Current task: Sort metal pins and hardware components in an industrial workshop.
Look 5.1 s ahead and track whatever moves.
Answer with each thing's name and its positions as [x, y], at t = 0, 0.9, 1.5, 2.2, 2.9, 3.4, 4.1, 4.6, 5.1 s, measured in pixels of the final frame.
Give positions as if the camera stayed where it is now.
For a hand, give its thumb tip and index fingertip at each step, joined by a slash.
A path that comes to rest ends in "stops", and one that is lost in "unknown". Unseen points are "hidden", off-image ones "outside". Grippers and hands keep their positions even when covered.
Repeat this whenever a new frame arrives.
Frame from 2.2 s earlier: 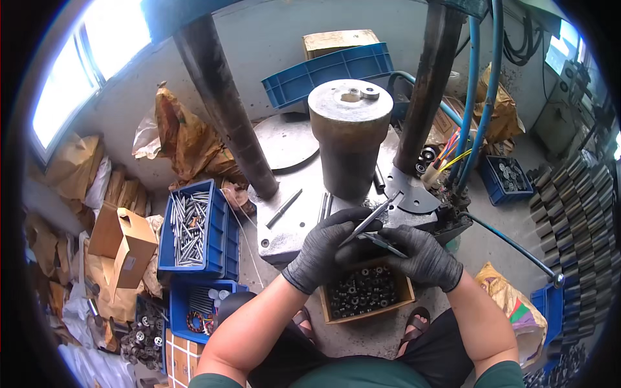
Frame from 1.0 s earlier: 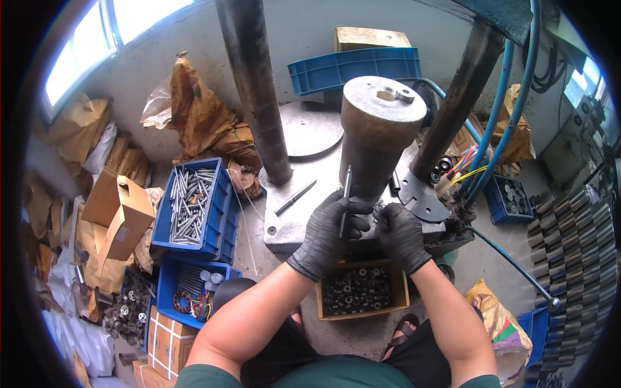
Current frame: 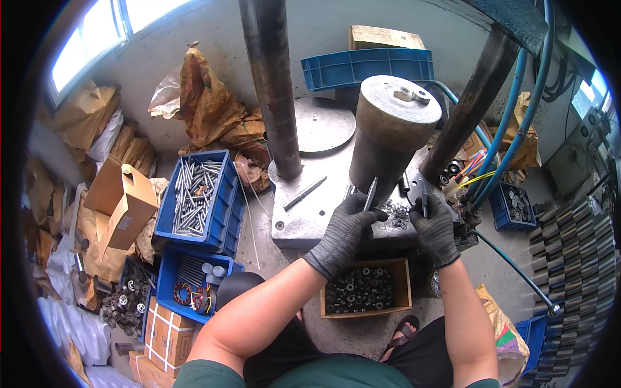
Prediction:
metal pliers: [424, 199] [412, 217] [399, 234] [418, 226] [411, 246] [402, 255] [415, 237] [440, 238] [422, 224]
steel pin: [369, 202] [365, 205] [360, 207] [376, 209] [386, 236] [385, 241] [340, 199] [303, 178] hidden
left hand: [375, 215]/[375, 201] [380, 217]/[381, 219] [376, 220]/[373, 222] [375, 217]/[378, 206] [374, 236]/[383, 226] [380, 243]/[393, 232] [344, 216]/[351, 191] [302, 196]/[306, 188] [301, 194]/[305, 190]
right hand: [414, 211]/[416, 204] [397, 243]/[403, 211] [413, 245]/[407, 222] [416, 236]/[417, 217] [411, 261]/[405, 242] [402, 271]/[394, 249] [414, 252]/[402, 243] [436, 234]/[428, 233] [419, 233]/[419, 226]

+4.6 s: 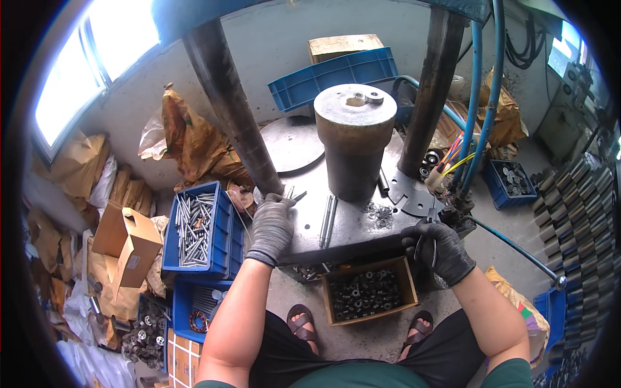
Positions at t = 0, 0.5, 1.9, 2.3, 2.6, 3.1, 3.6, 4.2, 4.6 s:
metal pliers: [427, 231] [409, 220] [395, 219] [401, 215] [406, 212] [404, 221] [406, 226] [428, 208] [383, 233]
steel pin: [294, 201] [294, 201] [300, 206] [294, 206] [289, 206] [282, 206] stops
steel pin: [325, 221] [325, 221] hidden [287, 192] [316, 202] [361, 219] [368, 227] [333, 212] [327, 209]
left hand: [289, 213]/[292, 205] [288, 211]/[292, 207] [298, 208]/[292, 191] [302, 194]/[296, 182] [308, 201]/[302, 196] [371, 234]/[373, 225] [369, 240]/[366, 232] [355, 228]/[356, 228] [348, 223]/[352, 226]
right hand: [422, 227]/[415, 228] [407, 229]/[406, 222] [395, 223]/[398, 222] [394, 234]/[395, 231] [401, 220]/[405, 220] [384, 235]/[387, 229] [388, 237]/[388, 231] [413, 205]/[412, 203] [395, 251]/[387, 223]

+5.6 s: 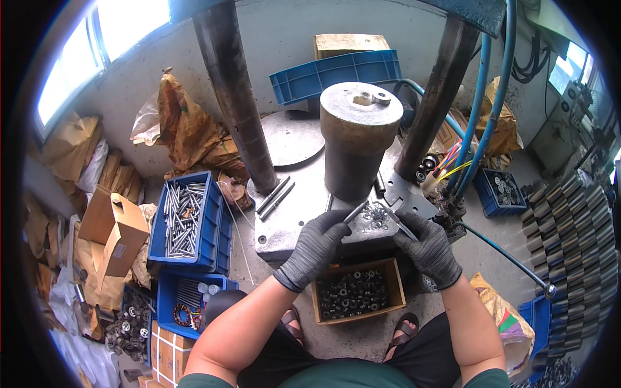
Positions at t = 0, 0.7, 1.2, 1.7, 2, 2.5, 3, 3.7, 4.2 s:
metal pliers: [399, 223] [394, 243] [380, 252] [374, 249] [378, 255] [380, 237] [383, 235] [393, 224] [375, 236]
steel pin: [351, 216] [364, 232] [363, 233] [355, 223] [329, 202] [321, 211] [331, 213] [362, 232] [329, 212]
left hand: [346, 227]/[350, 215] [348, 229]/[356, 221] [344, 240]/[359, 225] [343, 230]/[360, 218] [328, 223]/[339, 197] [324, 211]/[331, 195] [339, 221]/[341, 204] [373, 244]/[371, 239] [348, 225]/[348, 224]
right hand: [396, 237]/[397, 216] [397, 259]/[391, 237] [384, 268]/[373, 243] [374, 274]/[365, 243] [393, 261]/[386, 249] [388, 241]/[391, 234] [390, 240]/[392, 233] [376, 247]/[377, 220] [388, 256]/[381, 223]

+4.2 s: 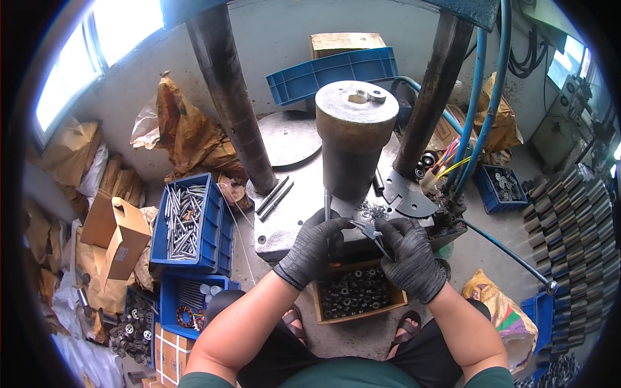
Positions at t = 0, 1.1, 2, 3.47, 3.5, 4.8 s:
metal pliers: [374, 234] [391, 229] [382, 257] [399, 225] [397, 226] [396, 200]
steel pin: [327, 210] [351, 221] [359, 242] [279, 204] stops
left hand: [346, 223]/[347, 223] [343, 230]/[351, 213] [348, 248]/[365, 230] [321, 222]/[317, 208] [328, 227]/[323, 213] [330, 213]/[327, 206]
right hand: [388, 253]/[380, 221] [391, 242]/[387, 221] [389, 270]/[374, 248] [393, 233]/[396, 225] [391, 234]/[394, 227] [395, 211]/[398, 205]

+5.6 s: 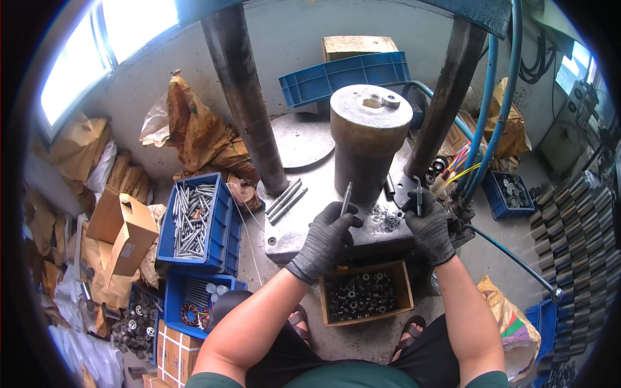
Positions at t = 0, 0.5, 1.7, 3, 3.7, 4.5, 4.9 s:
metal pliers: [419, 197] [408, 208] [382, 235] [407, 229] [390, 249] [381, 249] [382, 241]
steel pin: [345, 204] [358, 218] [334, 209] [362, 221] [373, 234] [357, 219] [342, 205]
left hand: [353, 217]/[355, 212] [371, 232]/[368, 226] [348, 221]/[349, 224] [351, 228]/[357, 218] [355, 233]/[366, 223] [343, 224]/[360, 213] [344, 222]/[348, 200]
right hand: [409, 211]/[409, 194] [388, 227]/[390, 209] [404, 247]/[389, 223] [407, 240]/[404, 219] [395, 265]/[383, 242] [380, 274]/[373, 253] [393, 244]/[393, 238]

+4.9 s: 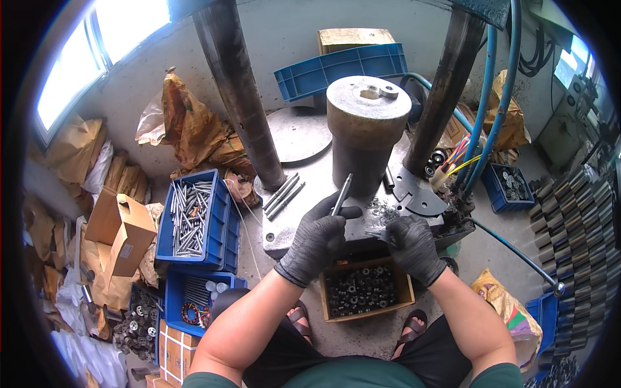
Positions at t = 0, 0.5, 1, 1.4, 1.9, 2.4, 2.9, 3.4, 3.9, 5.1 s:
metal pliers: [381, 236] [395, 226] [397, 222] [381, 232] [380, 234] [403, 225] [402, 235] [389, 249] [386, 248] [414, 192]
steel pin: [341, 199] [336, 216] [357, 219] [332, 209] [334, 210] [350, 211] [364, 228] [366, 235] [361, 233] hidden
left hand: [342, 217]/[346, 194] [347, 221]/[350, 207] [370, 230]/[371, 230] [351, 222]/[350, 224] [350, 224]/[349, 225] [351, 224]/[354, 208] [352, 234]/[361, 215] [353, 242]/[368, 226] [352, 240]/[368, 217] [290, 197]/[296, 182]
right hand: [393, 238]/[392, 232] [386, 232]/[388, 227] [383, 239]/[384, 222] [401, 249]/[387, 221] [403, 246]/[386, 221] [401, 233]/[397, 215] [407, 250]/[401, 227] [397, 266]/[383, 242] [392, 262]/[383, 234] [418, 207]/[426, 191]

